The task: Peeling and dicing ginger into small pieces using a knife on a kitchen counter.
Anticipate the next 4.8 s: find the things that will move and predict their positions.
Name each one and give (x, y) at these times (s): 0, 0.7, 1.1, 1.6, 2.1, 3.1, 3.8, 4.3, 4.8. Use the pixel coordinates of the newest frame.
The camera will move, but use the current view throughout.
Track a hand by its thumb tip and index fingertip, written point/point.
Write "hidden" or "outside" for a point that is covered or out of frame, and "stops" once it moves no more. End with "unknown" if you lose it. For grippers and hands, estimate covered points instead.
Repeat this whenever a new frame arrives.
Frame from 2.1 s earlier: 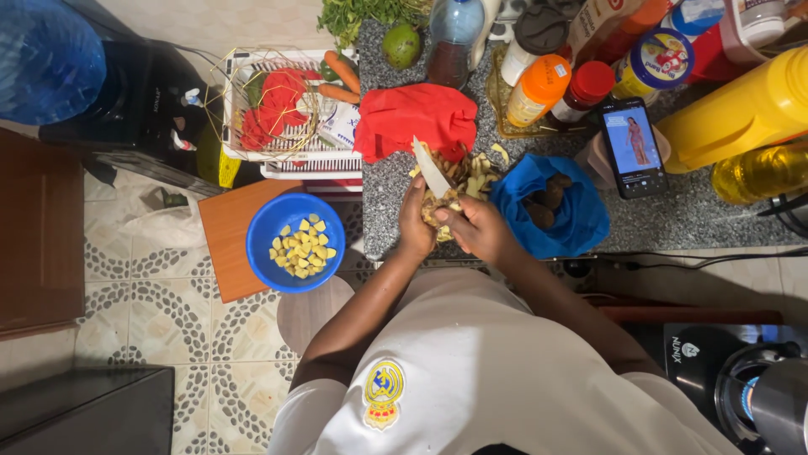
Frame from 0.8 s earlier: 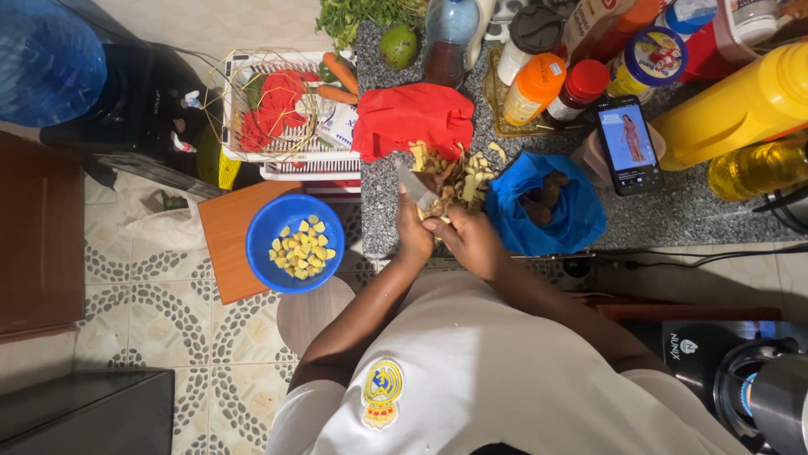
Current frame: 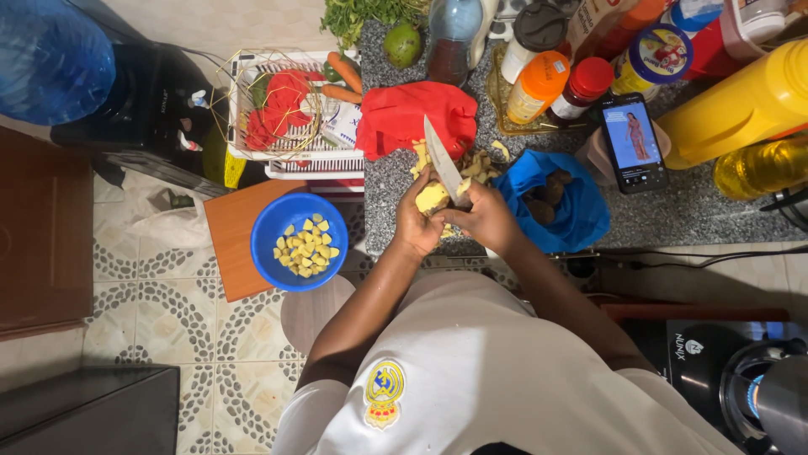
kitchen knife: (449, 174) (427, 194) (431, 188) (430, 173) (427, 164) (452, 166) (443, 164) (439, 171) (428, 181)
partly peeled yellow ginger piece: (432, 198) (420, 205) (423, 201) (423, 192) (425, 183) (443, 192) (439, 189) (438, 190) (433, 195)
left hand: (427, 165)/(438, 178) (407, 181)/(421, 179) (403, 177)/(423, 172) (403, 174)/(418, 172) (405, 161)/(411, 158) (426, 156)/(449, 173) (413, 161)/(430, 174) (420, 164)/(435, 162) (415, 172)/(431, 165)
right hand: (432, 212)/(456, 210) (421, 206)/(444, 219) (428, 210)/(444, 211) (418, 193)/(431, 198) (444, 171)/(452, 214) (444, 202)/(446, 198) (438, 197)/(448, 184) (438, 200)/(443, 214) (430, 190)/(441, 213)

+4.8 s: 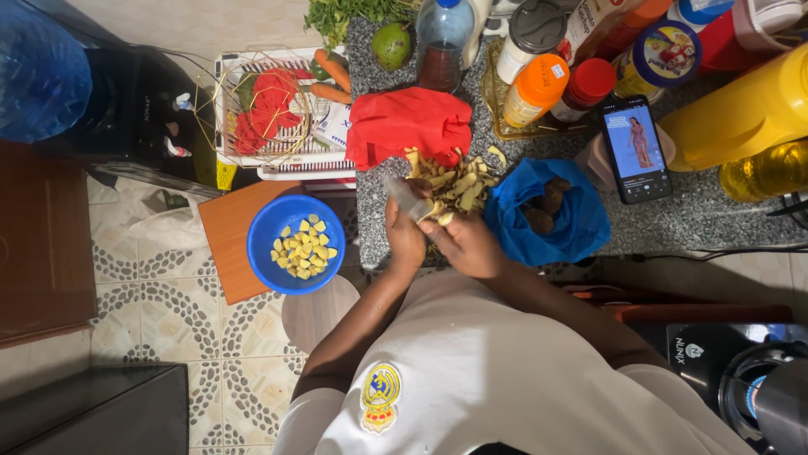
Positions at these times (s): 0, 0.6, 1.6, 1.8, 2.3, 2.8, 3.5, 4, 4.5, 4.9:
kitchen knife: (414, 205) (429, 197) (421, 214) (409, 220) (443, 193) (451, 192) (448, 200) (440, 207) (441, 209) (424, 208)
left hand: (402, 192)/(419, 184) (416, 186)/(423, 176) (406, 202)/(420, 200) (404, 199)/(420, 198) (395, 185)/(423, 194) (405, 183)/(420, 186) (411, 185)/(437, 191) (413, 193)/(437, 184) (413, 195)/(435, 185) (408, 204)/(425, 195)
right hand: (416, 215)/(429, 236) (432, 217)/(451, 248) (413, 227)/(432, 238) (416, 229)/(437, 244) (456, 197)/(452, 247) (467, 189)/(461, 240) (428, 224)/(449, 227) (421, 222)/(450, 250) (429, 233)/(441, 229) (426, 223)/(444, 234)

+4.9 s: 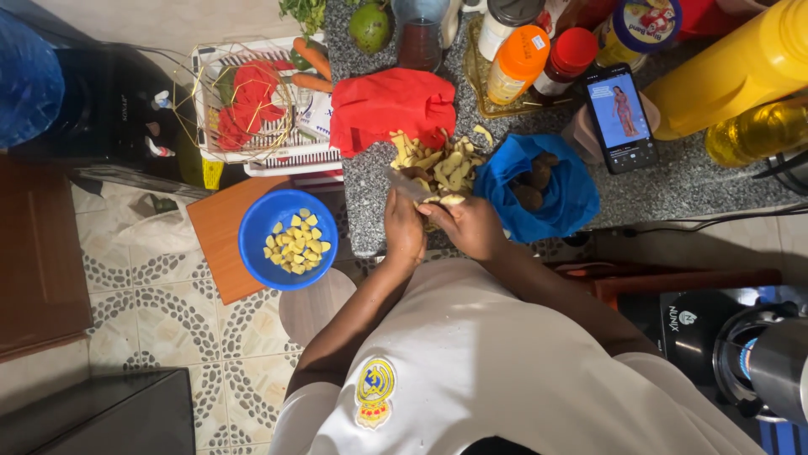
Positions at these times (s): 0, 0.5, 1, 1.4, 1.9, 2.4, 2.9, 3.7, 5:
kitchen knife: (414, 191) (448, 167) (433, 171) (423, 180) (418, 189) (420, 190) (420, 198) (428, 174) (389, 201)
partly peeled yellow ginger piece: (423, 203) (410, 185) (411, 195) (409, 202) (415, 205) (411, 211) (415, 215) (416, 204) (410, 202)
left hand: (399, 188)/(415, 179) (398, 167)/(410, 169) (402, 174)/(415, 179) (404, 174)/(418, 177) (410, 182)/(422, 183) (388, 184)/(407, 184) (393, 189)/(415, 191) (406, 179)/(414, 182) (395, 184)/(416, 182)
right hand: (417, 205)/(435, 216) (466, 161)/(460, 210) (419, 205)/(434, 205) (407, 218)/(435, 220) (408, 217)/(430, 231) (409, 225)/(438, 235) (407, 228)/(436, 237) (413, 218)/(429, 205) (411, 215)/(404, 222)

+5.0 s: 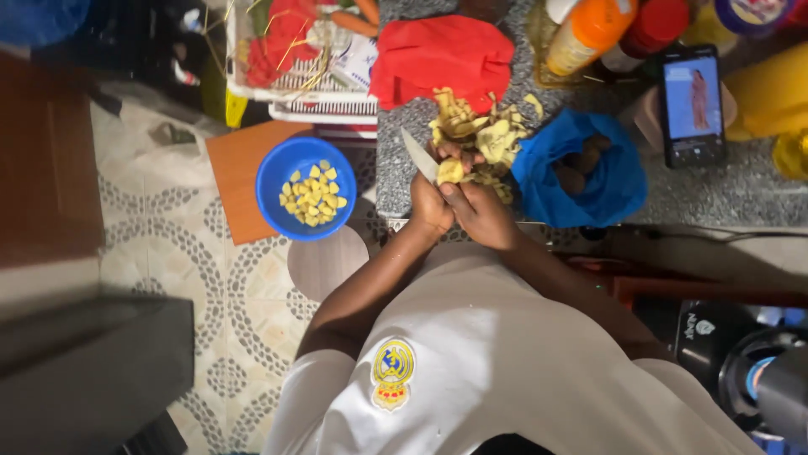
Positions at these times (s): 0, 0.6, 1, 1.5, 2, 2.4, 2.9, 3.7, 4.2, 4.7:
kitchen knife: (428, 167) (488, 142) (569, 137) (599, 161) (589, 156) (667, 115) (639, 103) (462, 172) (451, 185) (451, 172)
partly peeled yellow ginger piece: (449, 172) (441, 163) (346, 177) hidden hidden hidden hidden hidden hidden hidden
round brown ginger piece: (569, 179) (573, 180) (575, 180) (578, 180) (580, 176) (485, 182) (454, 178) (451, 187) stops
left hand: (437, 150)/(459, 152) (432, 146)/(455, 150) (338, 163)/(348, 167) (307, 189)/(301, 190) (463, 141)/(471, 135) (482, 151)/(507, 170) (448, 147)/(468, 167) (446, 144)/(459, 152) (436, 159)/(449, 159) (431, 154)/(451, 153)
right hand: (449, 185)/(440, 191) (485, 163)/(476, 165) (532, 170)/(557, 185) (579, 198)/(601, 199) (564, 186)/(605, 176) (604, 150)/(634, 149) (617, 125)/(630, 116) (450, 201)/(461, 203) (445, 204)/(465, 199) (446, 202)/(473, 185)

